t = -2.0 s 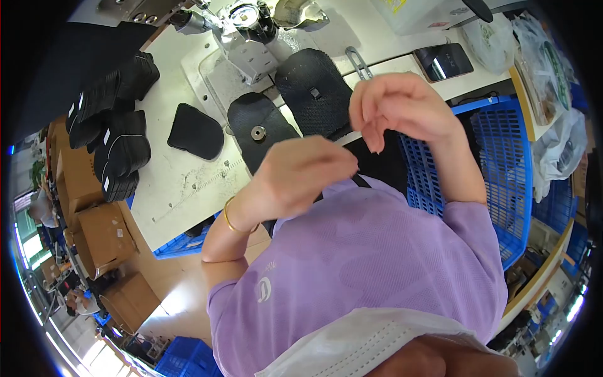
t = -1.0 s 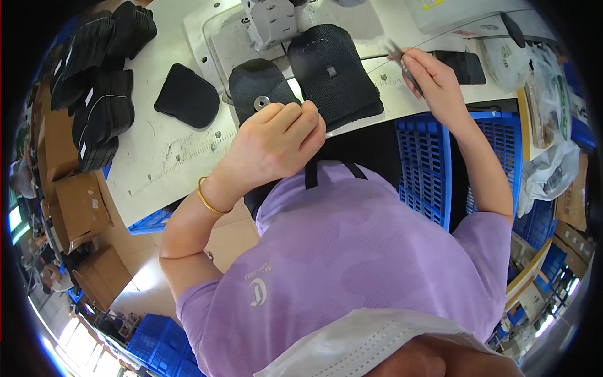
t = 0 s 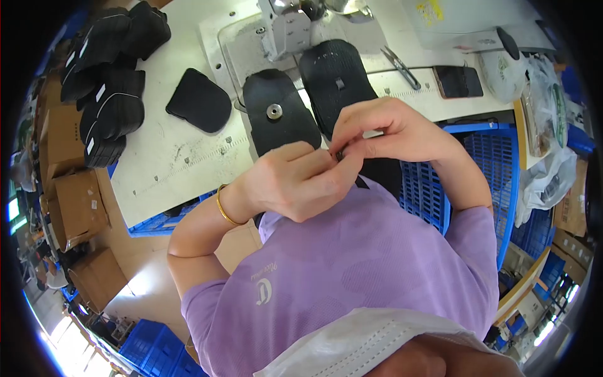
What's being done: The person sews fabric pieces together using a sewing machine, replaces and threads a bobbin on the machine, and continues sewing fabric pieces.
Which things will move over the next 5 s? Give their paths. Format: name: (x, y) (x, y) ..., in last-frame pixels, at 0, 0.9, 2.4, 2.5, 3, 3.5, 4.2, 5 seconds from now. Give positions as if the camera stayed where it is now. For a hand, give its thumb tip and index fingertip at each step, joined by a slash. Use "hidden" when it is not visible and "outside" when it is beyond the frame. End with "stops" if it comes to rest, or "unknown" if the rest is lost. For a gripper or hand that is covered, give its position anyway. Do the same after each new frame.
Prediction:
metal bobbin wound with black thread: (339, 156) hidden hidden hidden outside hidden hidden hidden
empty metal bobbin: (274, 112) (274, 112) (274, 112) (274, 112) (274, 112) (274, 112) (353, 41) hidden
shiny metal bobbin cover: (349, 8) (349, 8) (349, 8) (349, 8) (337, 4) outside stops
left hand: (332, 164)/(346, 160) (311, 153)/(317, 151) (258, 96)/(264, 86) (220, 38)/(222, 31) outside outside (268, 34)/(262, 13) unknown
right hand: (351, 154)/(340, 149) outside (327, 1)/outside outside outside outside (353, 109)/(352, 84) unknown

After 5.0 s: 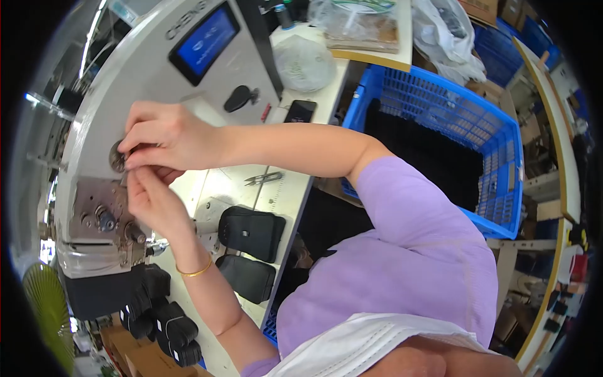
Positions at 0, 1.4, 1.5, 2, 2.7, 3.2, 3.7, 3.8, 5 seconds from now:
thin black thread: hidden (175, 191) (173, 177) (151, 157) (133, 170) (149, 141) (171, 163) hidden hidden
left hand: (137, 161)/(151, 148) (194, 194)/(191, 187) (194, 198)/(191, 190) (132, 166)/(146, 146) (138, 167)/(146, 161) (191, 175)/(191, 176) (201, 190)/(199, 191) (199, 193)/(197, 193) (220, 316)/(221, 317)
right hand: (133, 165)/(128, 150) (139, 177)/(132, 176) (127, 139)/(125, 134) (172, 159)/(171, 156) (140, 170)/(135, 168) (136, 125)/(132, 121) (260, 185)/(256, 181) (258, 181)/(256, 177) (183, 207)/(165, 192)

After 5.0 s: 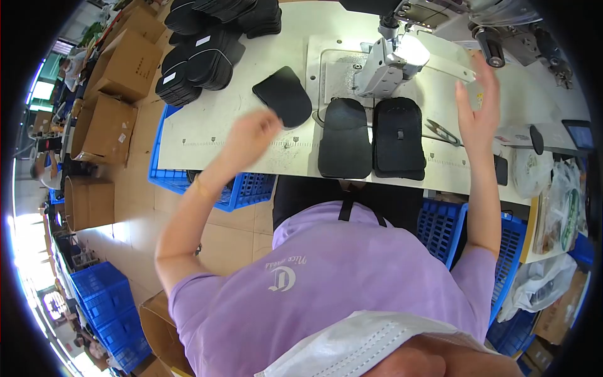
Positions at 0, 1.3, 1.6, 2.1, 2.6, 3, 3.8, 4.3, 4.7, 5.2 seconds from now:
black fabric shoe tongue: (284, 96) (343, 93) (341, 91) (345, 88) (357, 79) (354, 77) hidden hidden hidden hidden
plain black fabric piece: (345, 139) (345, 139) (345, 139) (345, 139) (345, 139) (345, 139) (345, 139) (331, 124) (342, 104) (337, 105)
black mesh fabric piece with loop: (399, 136) (399, 136) (399, 136) (399, 136) (399, 136) (399, 136) (398, 132) (430, 120) (392, 105) (376, 101)
left hand: (280, 126)/(274, 124) (352, 48)/(363, 53) (352, 48)/(364, 53) (368, 79)/(371, 74) (374, 53)/(382, 55) (358, 36)/(377, 44) (349, 93)/(326, 71) (337, 105)/(330, 86) (344, 79)/(342, 64) (330, 82)/(326, 62)
right hand: (458, 79)/(475, 60) (397, 75)/(398, 96) (397, 75)/(398, 95) (385, 97)/(381, 110) (398, 74)/(389, 81) (395, 72)/(386, 78) (397, 141)/(421, 123) (439, 132)/(449, 124) (392, 134)/(391, 127) (388, 139)/(392, 136)

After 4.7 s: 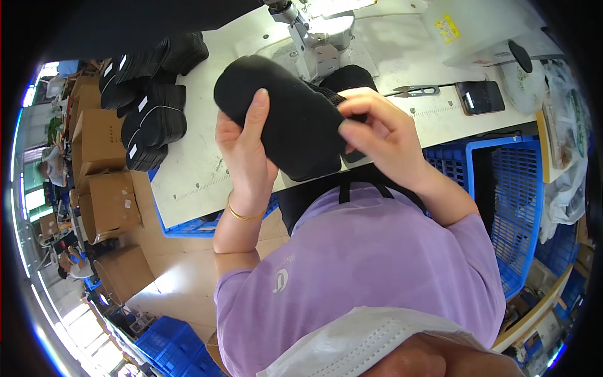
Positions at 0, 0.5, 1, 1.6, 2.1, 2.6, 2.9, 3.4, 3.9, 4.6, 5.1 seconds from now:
plain black fabric piece: (281, 115) (279, 113) (274, 53) (289, 44) (290, 43) (285, 38) (283, 38) (268, 20) (256, 13) (277, 51) (237, 32)
black mesh fabric piece with loop: (325, 98) (309, 100) (306, 50) (302, 55) (306, 56) (310, 49) (310, 44) hidden hidden hidden (297, 66)
left hand: (262, 96)/(255, 79) (254, 104)/(241, 83) (258, 22)/(262, 11) (257, 19)/(238, 6) (297, 68)/(300, 51) (297, 80)/(308, 57) (297, 86)/(306, 62) (291, 70)/(298, 44) (298, 68)/(296, 49) (263, 58)/(288, 34) (284, 69)/(298, 38)
right hand: (343, 127)/(339, 119) (344, 132)/(348, 125) (328, 71)/(318, 76) (323, 57)/(311, 61) (318, 81)/(297, 61) (313, 93)/(293, 64) (305, 101)/(295, 85) (296, 80)/(278, 51) (299, 78)/(282, 38) (285, 70)/(271, 56) (295, 68)/(279, 64)

